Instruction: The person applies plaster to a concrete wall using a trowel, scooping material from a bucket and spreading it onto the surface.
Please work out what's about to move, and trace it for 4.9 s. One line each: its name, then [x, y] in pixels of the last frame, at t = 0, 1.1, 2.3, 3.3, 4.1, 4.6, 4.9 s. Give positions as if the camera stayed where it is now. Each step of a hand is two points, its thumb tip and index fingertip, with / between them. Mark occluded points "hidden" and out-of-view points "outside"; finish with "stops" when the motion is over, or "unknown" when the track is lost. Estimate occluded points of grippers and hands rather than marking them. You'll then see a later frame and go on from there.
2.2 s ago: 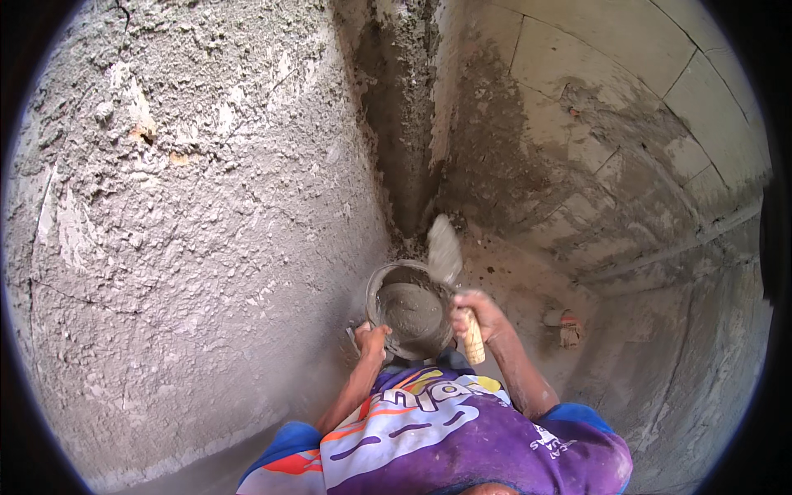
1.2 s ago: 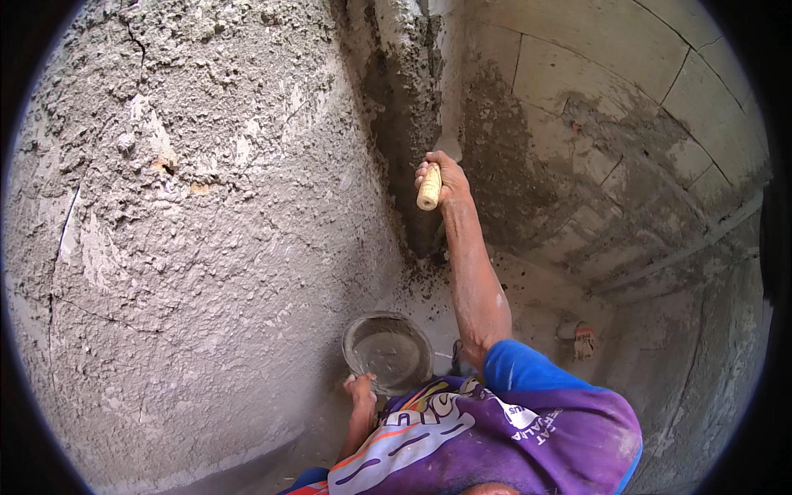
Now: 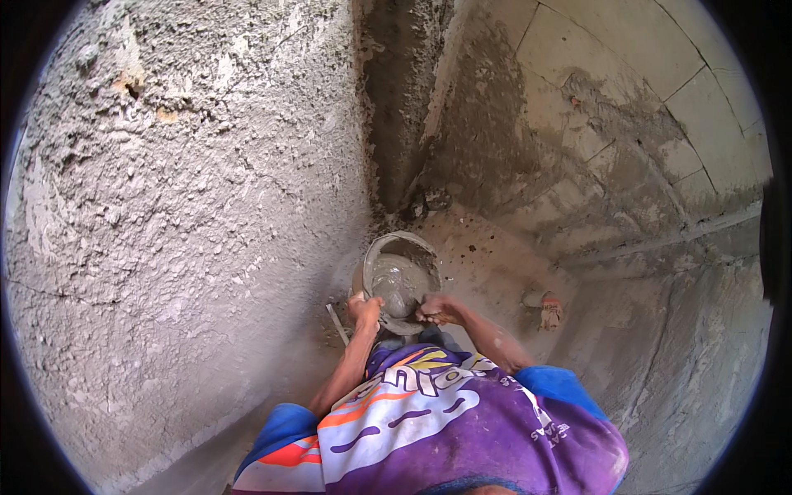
round plaster bucket: [402, 281] [375, 304] [375, 303] [371, 293] [441, 245] [392, 267] [392, 279]
trowel with wooden handle: [403, 297] [444, 234] [430, 165] [421, 253] [521, 219] [433, 157] [431, 234]
left hand: [377, 304]/[371, 294] [354, 326]/[348, 316] [356, 329]/[350, 318] [361, 318]/[355, 313] [422, 269]/[406, 266] [372, 297]/[366, 292] [371, 307]/[366, 301]
right hand: [419, 316]/[424, 319] [439, 245]/[442, 244] [430, 151]/[433, 156] [443, 265]/[446, 262] [523, 227]/[525, 232] [428, 176]/[431, 180] [434, 254]/[435, 250]

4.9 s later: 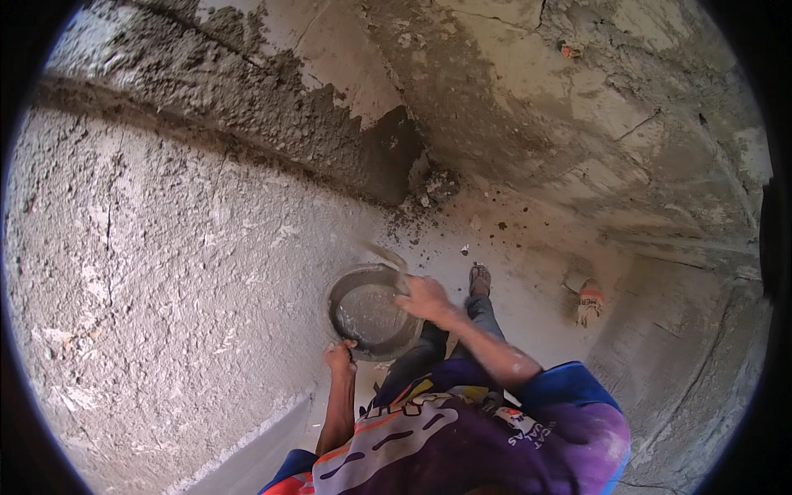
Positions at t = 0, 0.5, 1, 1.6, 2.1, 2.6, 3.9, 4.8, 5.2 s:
round plaster bucket: [374, 312] [416, 286] [387, 301] [376, 324] [416, 296] [384, 308] [418, 289] [380, 313] [399, 298]
trowel with wooden handle: [398, 272] [452, 300] [522, 268] [389, 289] [449, 310] [530, 255] [485, 285] [400, 302] [437, 297]
left hand: [351, 345]/[345, 340] [387, 316]/[383, 303] [358, 331]/[351, 325] [354, 355]/[346, 348] [386, 327]/[380, 316] [356, 337]/[350, 331] [391, 319]/[386, 307] [361, 341]/[354, 332] [385, 327]/[379, 317]
right hand: [399, 299]/[407, 289] [455, 318]/[458, 320] [532, 244]/[528, 249] [399, 320]/[407, 310] [454, 323]/[462, 326] [540, 238]/[536, 239] [490, 301]/[491, 308] [411, 320]/[422, 309] [449, 312]/[455, 312]

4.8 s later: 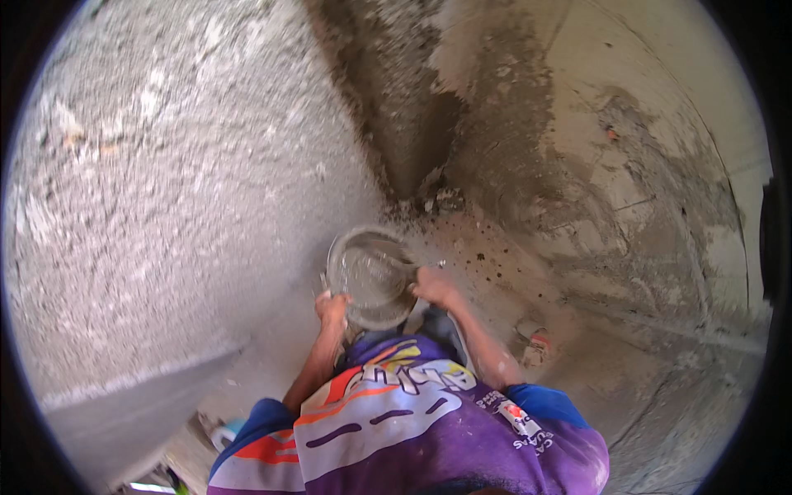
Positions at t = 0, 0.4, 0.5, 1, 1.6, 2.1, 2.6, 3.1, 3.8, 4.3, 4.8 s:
round plaster bucket: [374, 277] [401, 268] [403, 265] [371, 278] [352, 277] [401, 268] [362, 279] [362, 294] [393, 287] [358, 303] [392, 291]
trowel with wooden handle: [403, 270] [432, 279] [437, 280] [558, 250] [389, 238] [414, 296] [539, 232] [399, 282] [507, 257] [392, 158] [406, 302]
left hand: [346, 296]/[342, 287] [378, 289]/[374, 279] [377, 288]/[372, 275] [343, 296]/[332, 287] [327, 299]/[323, 291] [369, 284]/[370, 269] [333, 295]/[333, 282] [339, 319]/[335, 307] [361, 308]/[356, 299] [334, 322]/[329, 309] [368, 312]/[366, 297]
right hand: [409, 289]/[418, 284] [438, 297]/[443, 299] [444, 298]/[449, 300] [574, 232]/[568, 233] [387, 268]/[396, 262] [416, 310]/[420, 318] [553, 211]/[549, 213] [410, 300]/[419, 296] [502, 282]/[494, 282] [390, 194]/[402, 193] [413, 305]/[417, 311]

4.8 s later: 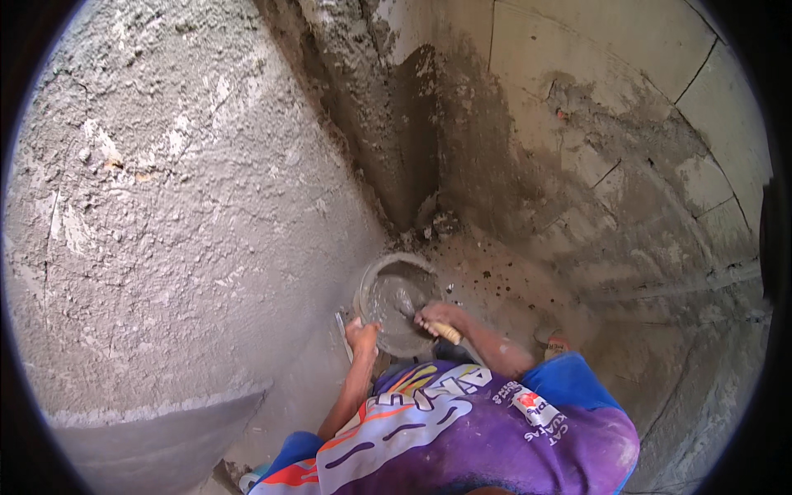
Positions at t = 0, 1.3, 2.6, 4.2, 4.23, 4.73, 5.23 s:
round plaster bucket: [401, 303] [383, 327] [379, 339] [366, 336] [369, 336] [389, 314] [370, 334]
trowel with wooden handle: [417, 314] [410, 312] [373, 248] [388, 314] [393, 316] [417, 327] [524, 222]
left hand: [380, 325]/[377, 312] [361, 353]/[357, 349] [357, 366]/[353, 359] [348, 367]/[344, 360] [351, 365]/[346, 358] [366, 338]/[361, 326] [350, 357]/[343, 346]
right hand: [423, 316]/[428, 321] [424, 327]/[431, 326] [387, 281]/[394, 273] [400, 330]/[403, 322] [411, 334]/[413, 327] [426, 341]/[431, 344] [525, 207]/[523, 209]

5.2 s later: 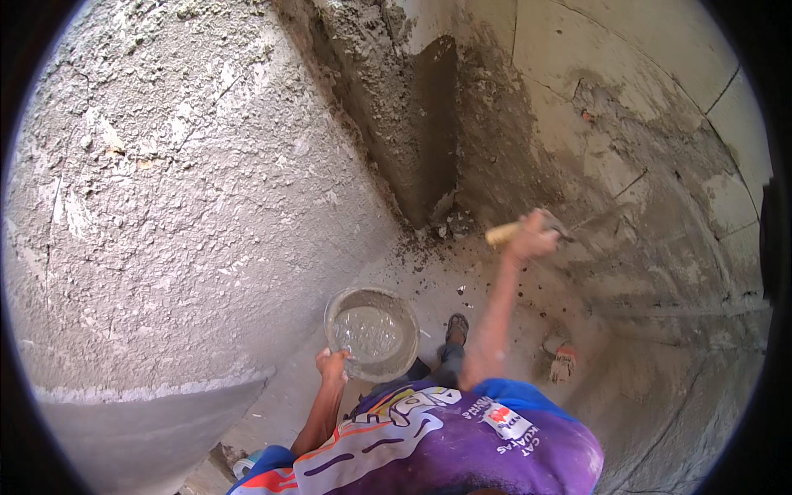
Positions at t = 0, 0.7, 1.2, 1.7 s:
round plaster bucket: [371, 334] [401, 323] [390, 320] [364, 340]
trowel with wooden handle: [537, 228] [434, 327] [430, 320] [635, 217]
left hand: [348, 356]/[342, 345] [384, 350]/[376, 340] [372, 347]/[364, 338] [344, 362]/[336, 352]
right hand: [539, 212]/[537, 214] [432, 330]/[435, 331] [436, 336]/[441, 342] [619, 171]/[605, 178]

